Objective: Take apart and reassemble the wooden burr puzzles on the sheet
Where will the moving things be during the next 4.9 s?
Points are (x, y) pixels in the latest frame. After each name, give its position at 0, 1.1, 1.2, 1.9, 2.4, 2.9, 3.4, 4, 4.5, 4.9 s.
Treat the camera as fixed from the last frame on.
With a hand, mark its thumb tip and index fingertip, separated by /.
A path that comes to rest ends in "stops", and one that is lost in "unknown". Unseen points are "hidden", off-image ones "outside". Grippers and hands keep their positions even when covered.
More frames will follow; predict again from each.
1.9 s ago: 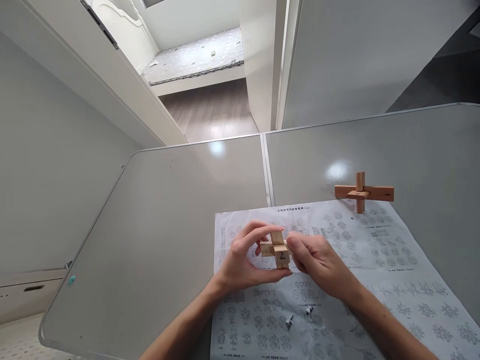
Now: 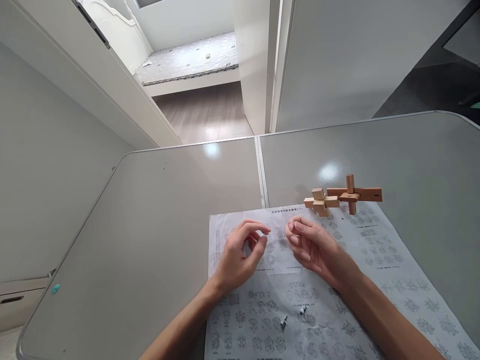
left hand: (265, 237)/(270, 237) (266, 236)/(270, 236) (266, 236)/(270, 236) (267, 237)/(270, 241) (267, 237)/(270, 241) (245, 227)/(260, 220) (214, 205)/(238, 198) stops
right hand: (294, 221)/(294, 232) (291, 220)/(295, 233) (291, 220)/(295, 233) (290, 220)/(295, 233) (290, 220)/(292, 231) (305, 208)/(276, 212) (307, 203)/(275, 210) stops

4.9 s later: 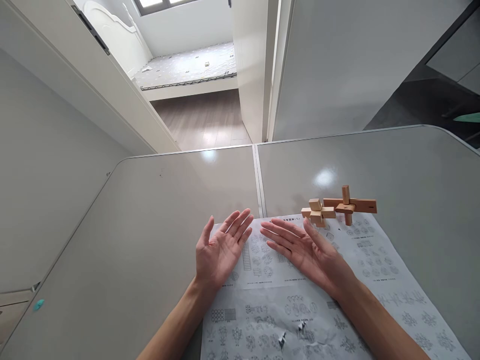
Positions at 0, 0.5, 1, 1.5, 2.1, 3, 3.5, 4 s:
notched wooden slat marked 3: (344, 208) (344, 208) (344, 208) (344, 208) (344, 208) (349, 206) (352, 205) (357, 206)
right hand: (306, 216)/(273, 221) (305, 216)/(274, 223) (305, 216)/(274, 224) (305, 217)/(274, 224) (330, 217)/(334, 247) (367, 207)/(362, 213) (360, 207)/(351, 199) (361, 206)/(359, 204)

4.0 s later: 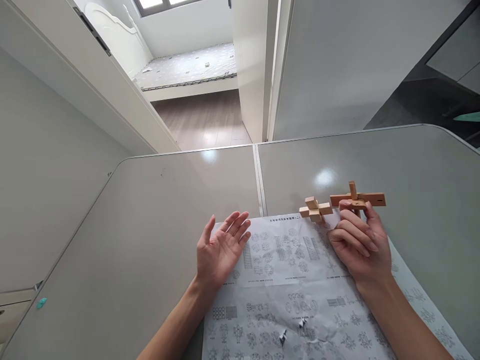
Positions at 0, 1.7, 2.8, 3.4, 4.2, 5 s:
slotted wooden slat marked 1: (359, 200) (276, 292) (271, 276) (266, 273) (267, 249) (267, 244)
notched wooden slat marked 2: (354, 197) (274, 275) (266, 270) (262, 267) (265, 244) (260, 244)
notched wooden slat marked 3: (357, 204) (291, 283) (280, 265) (274, 260) (266, 246) (260, 258)
left hand: (217, 216)/(234, 212) (279, 319)/(289, 254) (271, 337)/(283, 242) (273, 329)/(275, 239) (259, 293)/(267, 225) (268, 274)/(272, 234)
right hand: (360, 205)/(359, 202) (299, 303)/(310, 320) (284, 283)/(299, 293) (277, 273)/(253, 273) (275, 257)/(258, 257) (272, 263)/(276, 280)

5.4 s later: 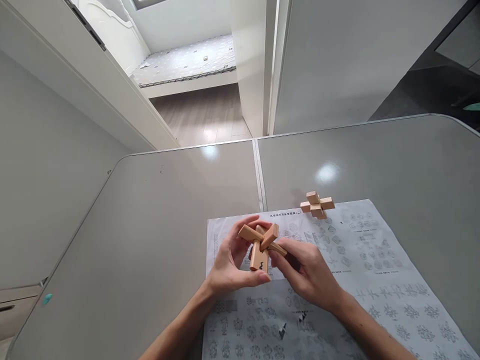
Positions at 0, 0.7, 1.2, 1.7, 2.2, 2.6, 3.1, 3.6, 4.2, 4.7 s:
notched wooden slat marked 2: (259, 239) (253, 233) (256, 234) (260, 241) (252, 233) (241, 224) (241, 224) (253, 233) (262, 237) (263, 235)
notched wooden slat marked 3: (259, 252) (257, 247) (262, 250) (267, 254) (255, 248) (235, 230) (236, 229) (250, 244) (262, 253) (262, 254)
left hand: (269, 287)/(260, 218) (272, 265)/(254, 218) (278, 263)/(259, 220) (285, 280)/(269, 226) (268, 265)/(254, 220) (228, 229)/(239, 209) (225, 225)/(240, 209) (252, 259)/(252, 215) (269, 284)/(261, 221) (266, 286)/(259, 221)
right hand: (271, 253)/(278, 269) (270, 246)/(266, 247) (273, 242)/(268, 227) (276, 238)/(271, 236) (279, 236)/(274, 236) (278, 239)/(273, 232) (275, 241)/(270, 233) (275, 247)/(271, 239) (275, 252)/(269, 251) (276, 249)/(269, 250)

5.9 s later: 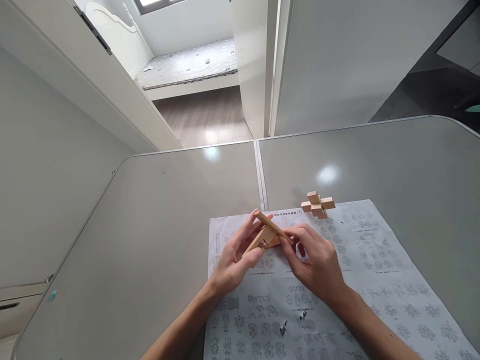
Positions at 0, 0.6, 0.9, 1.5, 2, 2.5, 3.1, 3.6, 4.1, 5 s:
notched wooden slat marked 3: (259, 241) (268, 239) (266, 236) (269, 235) stops
left hand: (263, 251)/(262, 211) (265, 247)/(269, 220) (263, 244)/(269, 218) (264, 242)/(277, 225) (264, 241)/(278, 224) (263, 239)/(278, 224) (265, 242)/(280, 228) (266, 242)/(280, 223) stops
right hand: (283, 238)/(279, 236) (282, 240)/(272, 222) (283, 240)/(272, 221) (284, 237)/(277, 221) (284, 236)/(277, 221) (284, 236)/(277, 221) (289, 236)/(277, 223) (289, 235)/(281, 222) (289, 234)/(279, 221) (289, 234)/(283, 220)

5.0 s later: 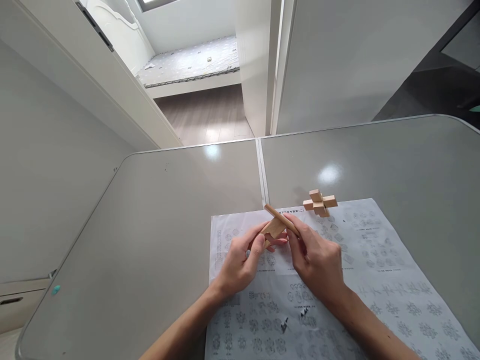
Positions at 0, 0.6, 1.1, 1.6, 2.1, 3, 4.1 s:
notched wooden slat marked 2: (282, 220) (281, 218) (280, 220) (276, 226) (288, 217) (290, 217) (295, 223)
notched wooden slat marked 3: (271, 230) (270, 229) (268, 229) (261, 235) (250, 229) (265, 239) (265, 238)
left hand: (267, 237)/(281, 219) (264, 235)/(280, 219) (260, 234)/(276, 223) (259, 230)/(265, 231) (254, 225)/(257, 223) (268, 241)/(270, 241) (267, 243)/(269, 229)
right hand: (290, 231)/(284, 217) (290, 230)/(282, 217) (291, 232)/(279, 218) (288, 235)/(275, 222) (295, 226)/(286, 221) (294, 223)/(288, 221) (301, 221)/(303, 236)

